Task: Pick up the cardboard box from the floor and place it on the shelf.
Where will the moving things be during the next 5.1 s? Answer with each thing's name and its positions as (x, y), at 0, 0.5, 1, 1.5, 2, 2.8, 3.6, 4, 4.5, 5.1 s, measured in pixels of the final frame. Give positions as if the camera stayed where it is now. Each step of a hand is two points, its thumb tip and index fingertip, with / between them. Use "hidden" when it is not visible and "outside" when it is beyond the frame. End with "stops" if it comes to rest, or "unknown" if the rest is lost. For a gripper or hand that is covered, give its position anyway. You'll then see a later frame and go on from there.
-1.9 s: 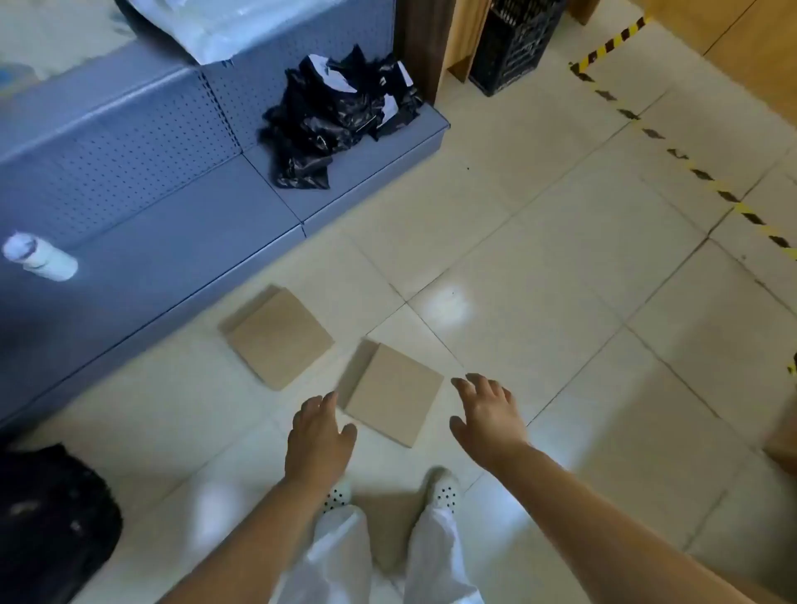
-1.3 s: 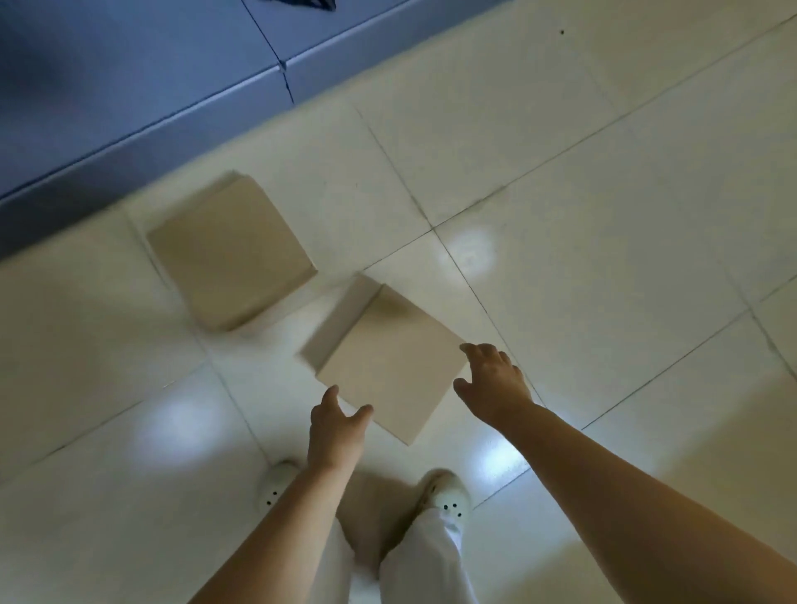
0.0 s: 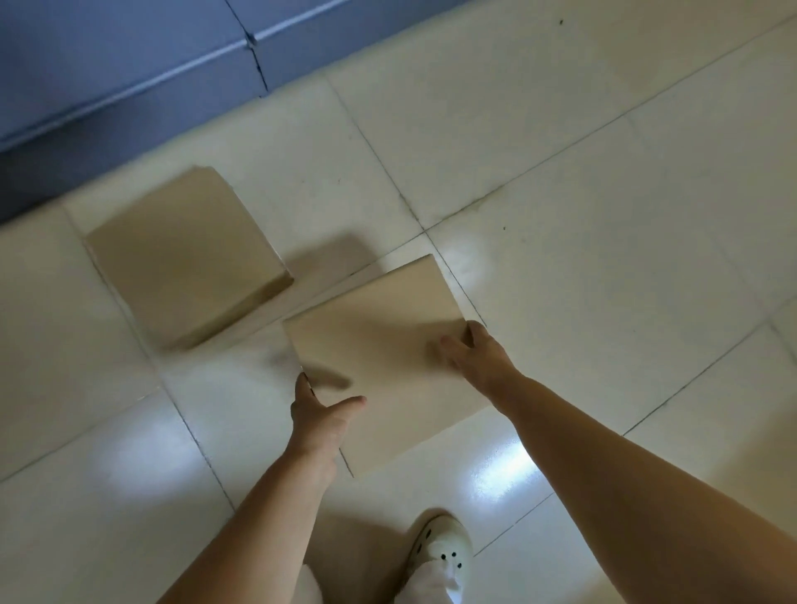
flat cardboard box labeled 菏泽: (390, 364) (561, 191) hidden hidden hidden hidden hidden hidden hidden hidden
left hand: (366, 396)/(320, 370) (436, 260)/(261, 115) unknown
right hand: (441, 337)/(453, 338) (785, 158)/(715, 186) unknown

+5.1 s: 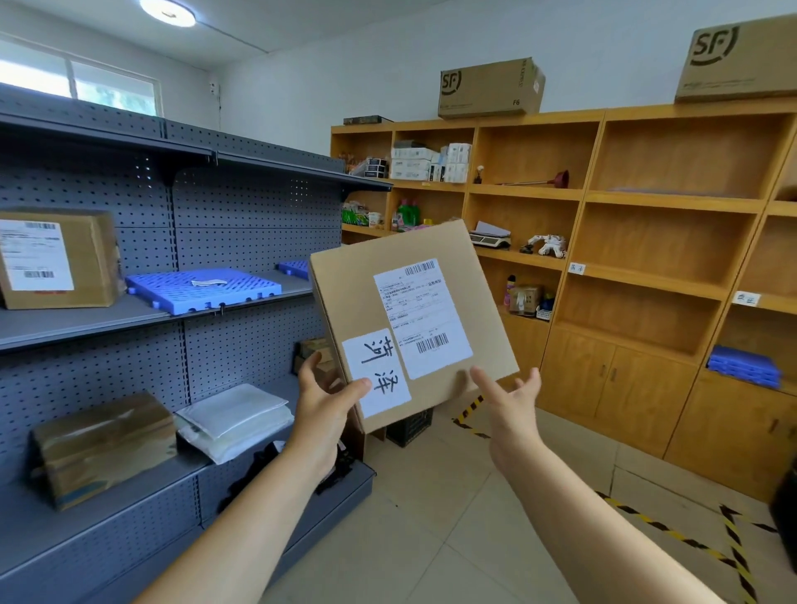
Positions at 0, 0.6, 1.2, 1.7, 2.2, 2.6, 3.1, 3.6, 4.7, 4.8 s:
flat cardboard box labeled 菏泽: (412, 324) (443, 351) (540, 351) (606, 341) (603, 317) (587, 310) (605, 303) (598, 292) (594, 274) (597, 272)
left hand: (365, 381)/(326, 349) (377, 383)/(368, 352) (484, 376)/(469, 342) (560, 366)/(544, 333) (562, 339)/(553, 310) (552, 326)/(546, 304) (577, 316)/(568, 297) (575, 305)/(568, 289) (577, 282)/(572, 270) (580, 280)/(575, 269)
right hand: (471, 365)/(530, 361) (484, 407)/(531, 381) (570, 399)/(607, 382) (632, 382)/(666, 372) (621, 348)/(655, 342) (600, 333)/(628, 329) (616, 323)/(641, 322) (609, 310)/(628, 307) (602, 289)/(616, 285) (605, 286)/(618, 282)

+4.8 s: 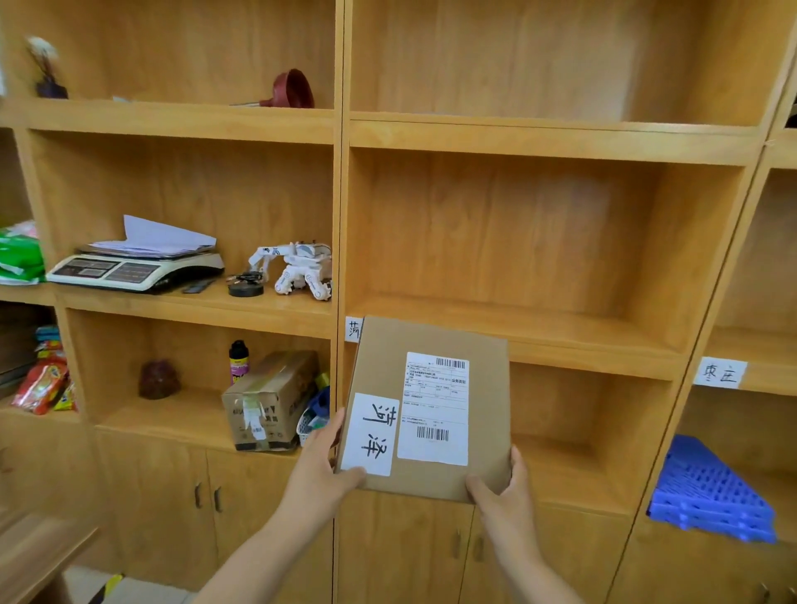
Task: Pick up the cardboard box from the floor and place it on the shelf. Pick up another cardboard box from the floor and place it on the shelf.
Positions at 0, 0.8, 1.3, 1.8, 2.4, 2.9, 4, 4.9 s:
flat cardboard box labeled 菏泽: (426, 408) (408, 279) (390, 272) (391, 279) (395, 280) (391, 280) (402, 292) (402, 292)
left hand: (364, 474)/(341, 405) (377, 324)/(364, 283) (370, 304)/(367, 275) (366, 305)/(371, 278) (370, 314)/(374, 284) (367, 310)/(372, 281) (390, 344)/(393, 322) (385, 415)/(373, 397)
right hand: (468, 478)/(506, 439) (433, 325)/(453, 298) (402, 302)/(425, 281) (405, 302)/(421, 282) (409, 300)/(423, 284) (409, 297)/(422, 279) (415, 342)/(411, 317) (396, 402)/(377, 377)

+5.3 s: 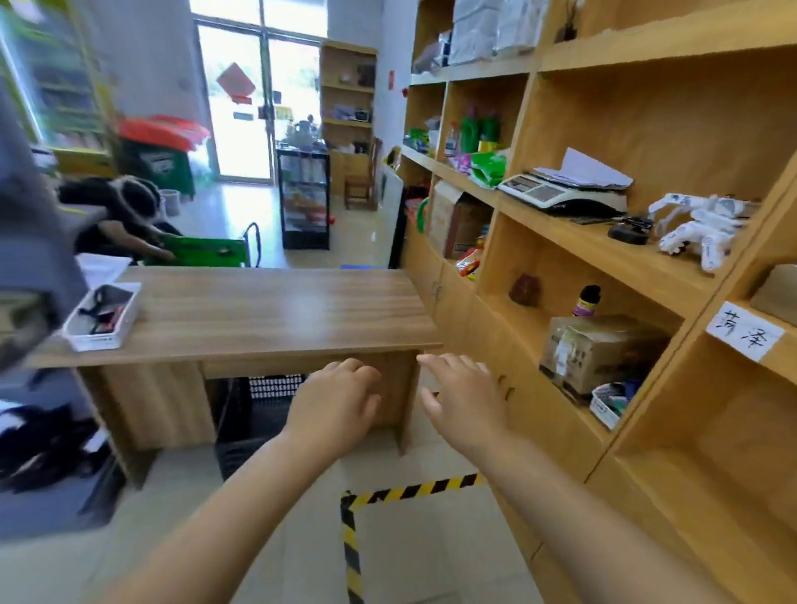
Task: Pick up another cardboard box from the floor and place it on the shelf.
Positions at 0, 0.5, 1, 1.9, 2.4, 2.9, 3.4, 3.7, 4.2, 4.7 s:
left hand: (380, 388)/(381, 370) outside outside unknown
right hand: (422, 383)/(416, 349) (35, 530)/(37, 483) outside outside unknown

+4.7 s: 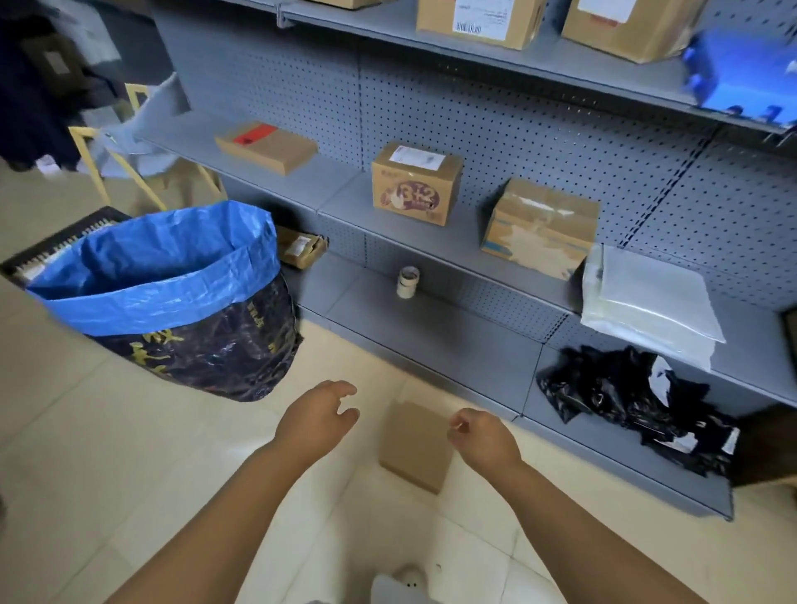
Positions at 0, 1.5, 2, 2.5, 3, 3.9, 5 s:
flat cardboard box labeled 枣庄: (417, 446) (418, 448) (419, 445) (421, 425) (442, 401) (520, 266) (552, 167)
left hand: (355, 406)/(355, 385) (386, 439)/(386, 427) (399, 438)/(395, 434) (394, 412)/(393, 404) (409, 362)/(408, 361) (440, 183)/(458, 196) (412, 159)/(448, 53)
right hand: (454, 431)/(448, 428) (438, 461)/(444, 440) (433, 453)/(449, 444) (441, 438)/(446, 436) (461, 411)/(472, 408) (641, 244)/(603, 267) (716, 141)/(633, 207)

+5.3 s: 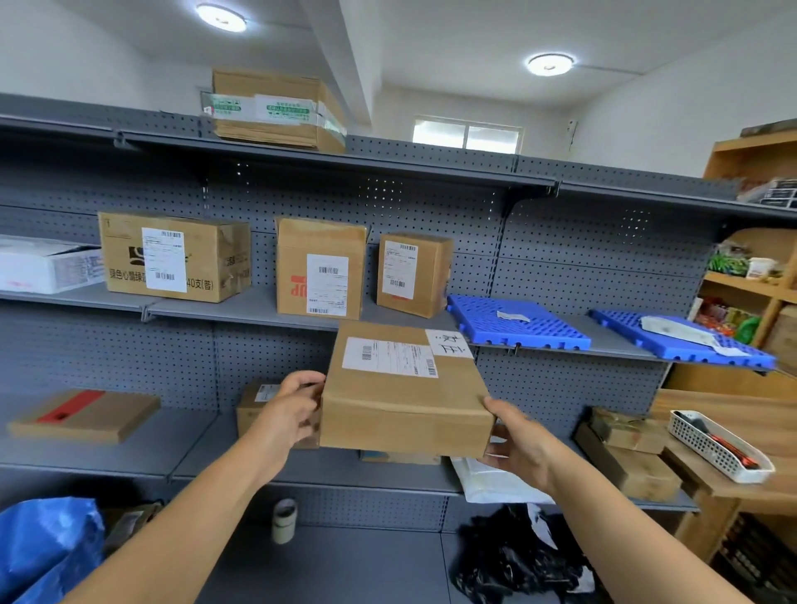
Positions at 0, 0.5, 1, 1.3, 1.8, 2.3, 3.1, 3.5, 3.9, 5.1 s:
flat cardboard box labeled 枣庄: (406, 387) (401, 353) (428, 364) (441, 355) (484, 382) (513, 376) (573, 401) (776, 538) outside hidden
left hand: (314, 409)/(328, 381) (327, 397)/(317, 362) (361, 385)/(320, 312) (367, 383)/(345, 331) (422, 403)/(401, 342) (461, 394)/(426, 347) (513, 411)/(503, 373) (658, 514)/(653, 459) outside unknown
right hand: (480, 402)/(470, 410) (474, 396)/(479, 396) (528, 345)/(536, 345) (547, 325)/(543, 301) (581, 335)/(566, 320) (570, 362)/(584, 351) (609, 449)/(675, 443) outside unknown

